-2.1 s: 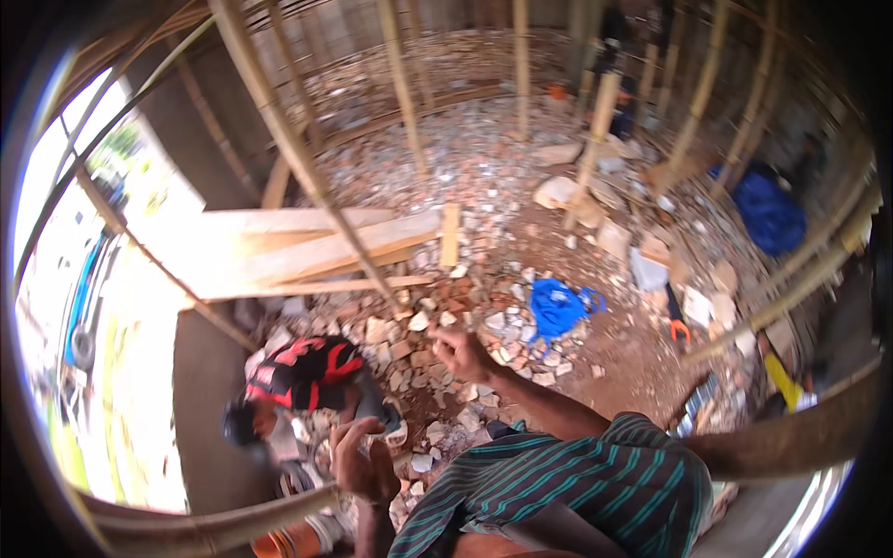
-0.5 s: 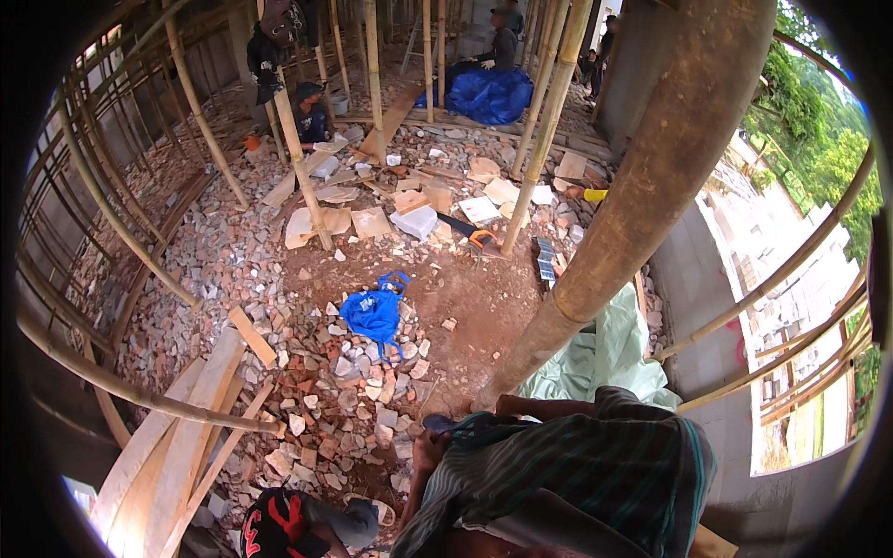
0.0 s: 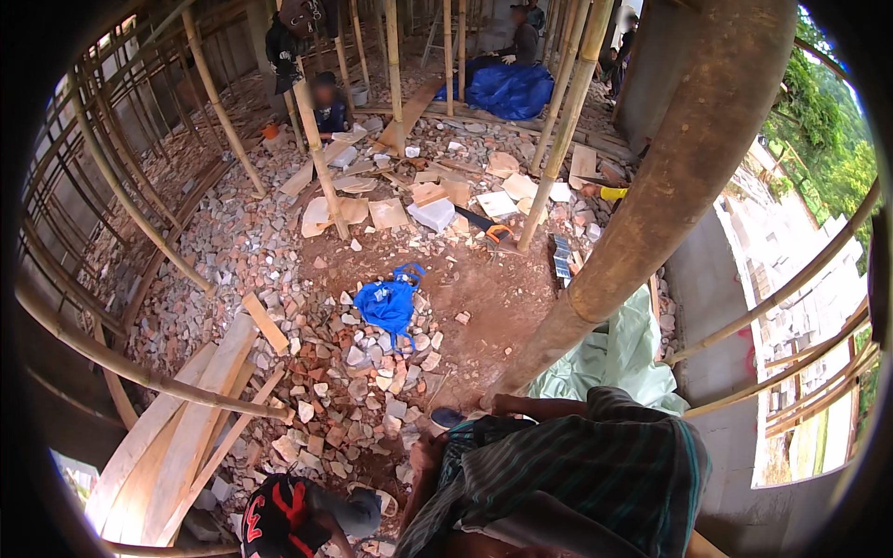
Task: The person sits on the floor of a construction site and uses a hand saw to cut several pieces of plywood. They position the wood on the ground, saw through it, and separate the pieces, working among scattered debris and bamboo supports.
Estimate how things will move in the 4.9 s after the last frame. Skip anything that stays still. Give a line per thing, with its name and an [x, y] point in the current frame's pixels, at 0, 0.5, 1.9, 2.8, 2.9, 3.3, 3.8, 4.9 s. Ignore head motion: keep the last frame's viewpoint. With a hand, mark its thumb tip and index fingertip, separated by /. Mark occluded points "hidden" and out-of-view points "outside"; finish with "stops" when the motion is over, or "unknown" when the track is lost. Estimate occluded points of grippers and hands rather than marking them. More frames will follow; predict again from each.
left hand: [447, 437]/[434, 444] [436, 456]/[448, 465] [434, 458]/[436, 459] [429, 483]/[429, 487] [428, 483]/[428, 488] [416, 475]/[417, 483] [393, 417]/[391, 427] [403, 293]/[400, 300]
right hand: [492, 417]/[493, 412] [486, 422]/[482, 411] [474, 428]/[480, 419] [482, 430]/[485, 427] [473, 432]/[480, 429] [455, 413]/[459, 410] [475, 373]/[489, 377] [502, 325]/[505, 327]

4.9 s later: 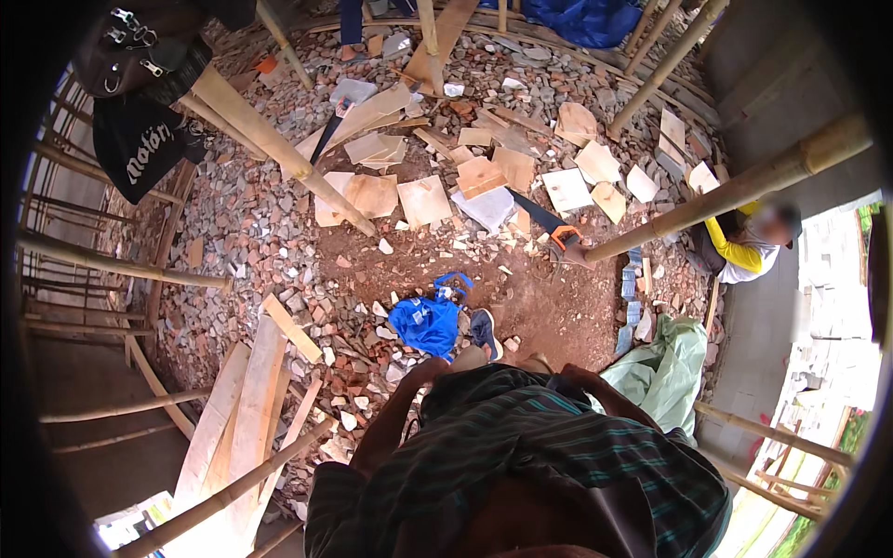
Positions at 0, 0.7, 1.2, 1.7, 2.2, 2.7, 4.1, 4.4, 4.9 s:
long wooden board: [356, 120] [356, 120] [356, 120] [356, 120] [356, 120] [356, 120] [421, 127] [436, 137] [443, 158]
plywood piece with clipped corners: [392, 99] [392, 99] [392, 99] [392, 99] [392, 99] [392, 99] [472, 125] [499, 142] [528, 159]
left hand: [451, 376]/[446, 377] [461, 344]/[458, 349] [456, 329]/[449, 334] [428, 216]/[424, 214] [426, 162]/[415, 150] [429, 165]/[417, 153] [426, 167]/[416, 155] [421, 159]/[429, 154] [411, 162]/[412, 162]
right hand: [554, 390]/[555, 389] [563, 328]/[564, 326] [549, 310]/[552, 311] [504, 256]/[505, 262] [448, 137]/[448, 142] [423, 111]/[429, 108] [501, 144]/[500, 136] [531, 159]/[529, 155] [569, 165]/[568, 160]

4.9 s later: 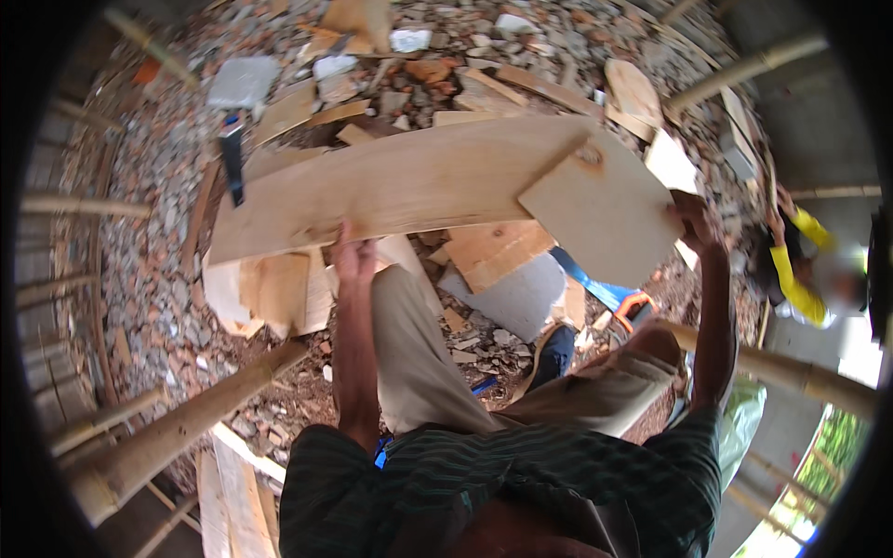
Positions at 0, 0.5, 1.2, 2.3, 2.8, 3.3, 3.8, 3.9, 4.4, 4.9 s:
long wooden board: [405, 184] [349, 208] [312, 130] [345, 231] [342, 236] [343, 235] [340, 236] [339, 235] [349, 228] [359, 208]
plywood piece with clipped corners: [603, 209] [665, 166] [385, 193] [258, 182] stops
square plywood piece: [286, 112] [286, 112] [286, 112] [286, 112] [284, 115] [287, 115] [294, 115] [294, 115] [325, 84] [570, 163]
left hand: [343, 219]/[346, 210] [314, 264]/[318, 249] [307, 202]/[316, 182] [345, 230]/[319, 212] [348, 235]/[322, 217] [347, 234]/[320, 216] [347, 235]/[321, 218] [347, 235]/[321, 218] [337, 229]/[313, 213] [344, 199]/[323, 179]
right hand: [668, 212]/[660, 198] [678, 202]/[678, 201] [423, 216]/[413, 203] [327, 130]/[329, 127] [312, 121]/[313, 117] [328, 109]/[330, 111] [327, 122]/[328, 118] [324, 121]/[326, 120] [394, 57]/[397, 60] [643, 178]/[643, 168]

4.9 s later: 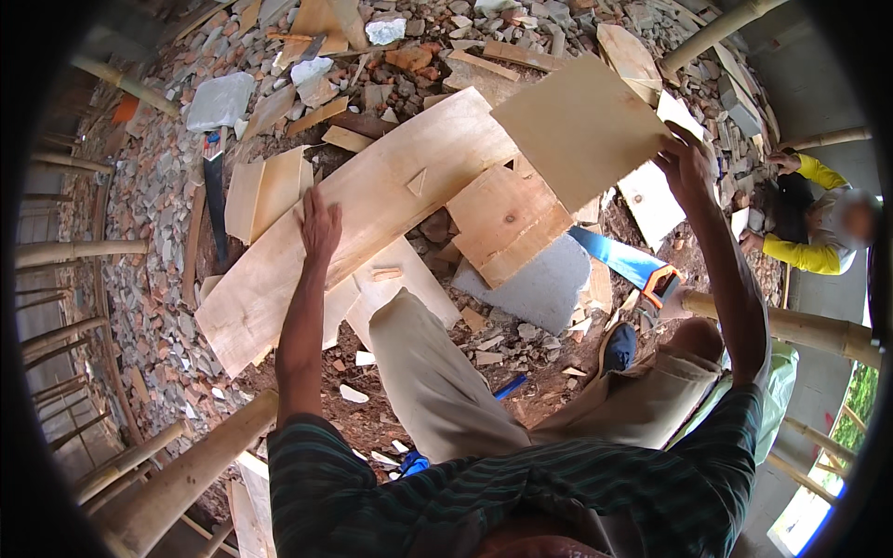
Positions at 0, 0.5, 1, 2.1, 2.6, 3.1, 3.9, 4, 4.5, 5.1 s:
long wooden board: [356, 212] [348, 176] [434, 31] [510, 241] [507, 288] [529, 293] [528, 287] stops
square plywood piece: [580, 131] [622, 98] outside [605, 167] [576, 223] [580, 231] [563, 221] [563, 223] [553, 222] [555, 224]
left hand: [340, 205]/[314, 187] [311, 125]/[293, 143] outside/[196, 42] [398, 212]/[384, 222] [430, 292]/[423, 299] [451, 247]/[434, 232] [504, 212]/[483, 183] [504, 213]/[484, 182] [491, 214]/[471, 182] [495, 214]/[478, 185]
right hand: [658, 141]/[657, 130] [677, 137]/[678, 129] [658, 20]/outside [594, 210]/[579, 194] [577, 257]/[562, 258] [579, 262]/[571, 269] [585, 250]/[577, 249] [584, 251]/[575, 249] [579, 258]/[570, 255] [576, 260]/[568, 252]

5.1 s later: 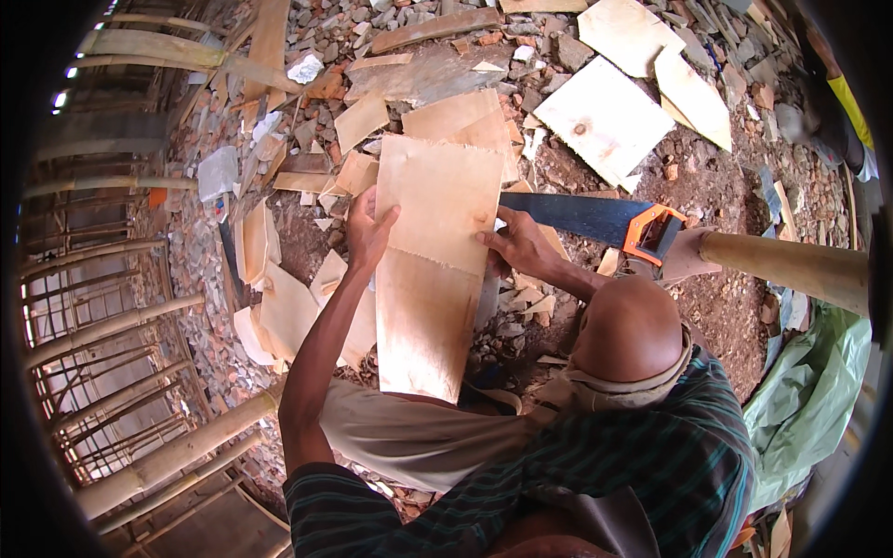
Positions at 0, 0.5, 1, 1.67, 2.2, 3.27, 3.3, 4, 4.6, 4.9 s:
long wooden board: [431, 276] [431, 277] [431, 277] [460, 266] [465, 272] [426, 264] [424, 263] [423, 246] stops
square plywood piece: [438, 204] [442, 201] [453, 193] [508, 164] [531, 178] [471, 147] stops
notched reddish plywood piece with knot: hidden hidden hidden [403, 179] [379, 186] hidden hidden [460, 73] stops
left hand: [398, 209]/[380, 187] [401, 202]/[387, 181] [412, 191]/[406, 174] [420, 149]/[385, 135] [340, 176]/[339, 191] [412, 153]/[407, 156] [411, 153]/[403, 153] [402, 146]/[401, 141] stops
right hand: [480, 235]/[479, 227] [483, 228]/[484, 228] [494, 223]/[496, 227] [560, 202]/[555, 191] [583, 230]/[577, 213] [514, 180]/[511, 169] [509, 178]/[506, 167] [500, 174]/[499, 173] stops

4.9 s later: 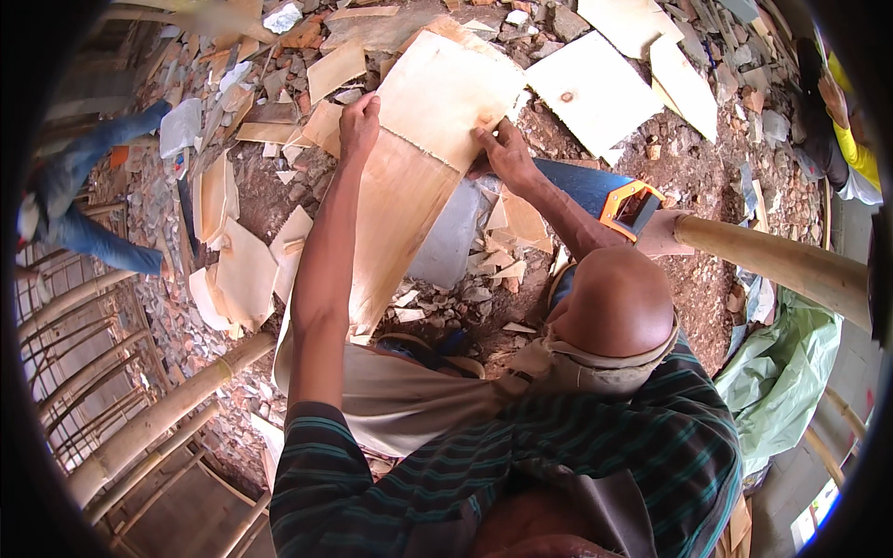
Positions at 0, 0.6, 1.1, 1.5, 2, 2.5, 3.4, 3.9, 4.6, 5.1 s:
hand saw with orange handle: [589, 190] [589, 190] [589, 190] [589, 190] [589, 190] [589, 190] [568, 186] [587, 200] outside [439, 130]
left hand: [377, 96]/[374, 91] [383, 87]/[382, 82] [382, 89]/[381, 82] [375, 89]/[364, 77] [384, 109]/[358, 111] [390, 108]/[367, 116] [380, 117]/[358, 123] [377, 127]/[357, 133] [385, 133]/[359, 137] [384, 126]/[366, 129]
right hand: [477, 130]/[476, 128] [487, 111]/[484, 118] [482, 109]/[483, 119] [483, 110]/[485, 118] [484, 110]/[488, 119] [556, 138]/[561, 130] [625, 234]/[621, 217] [664, 275]/[668, 262] [736, 170]/[721, 149] [537, 232]/[538, 191]

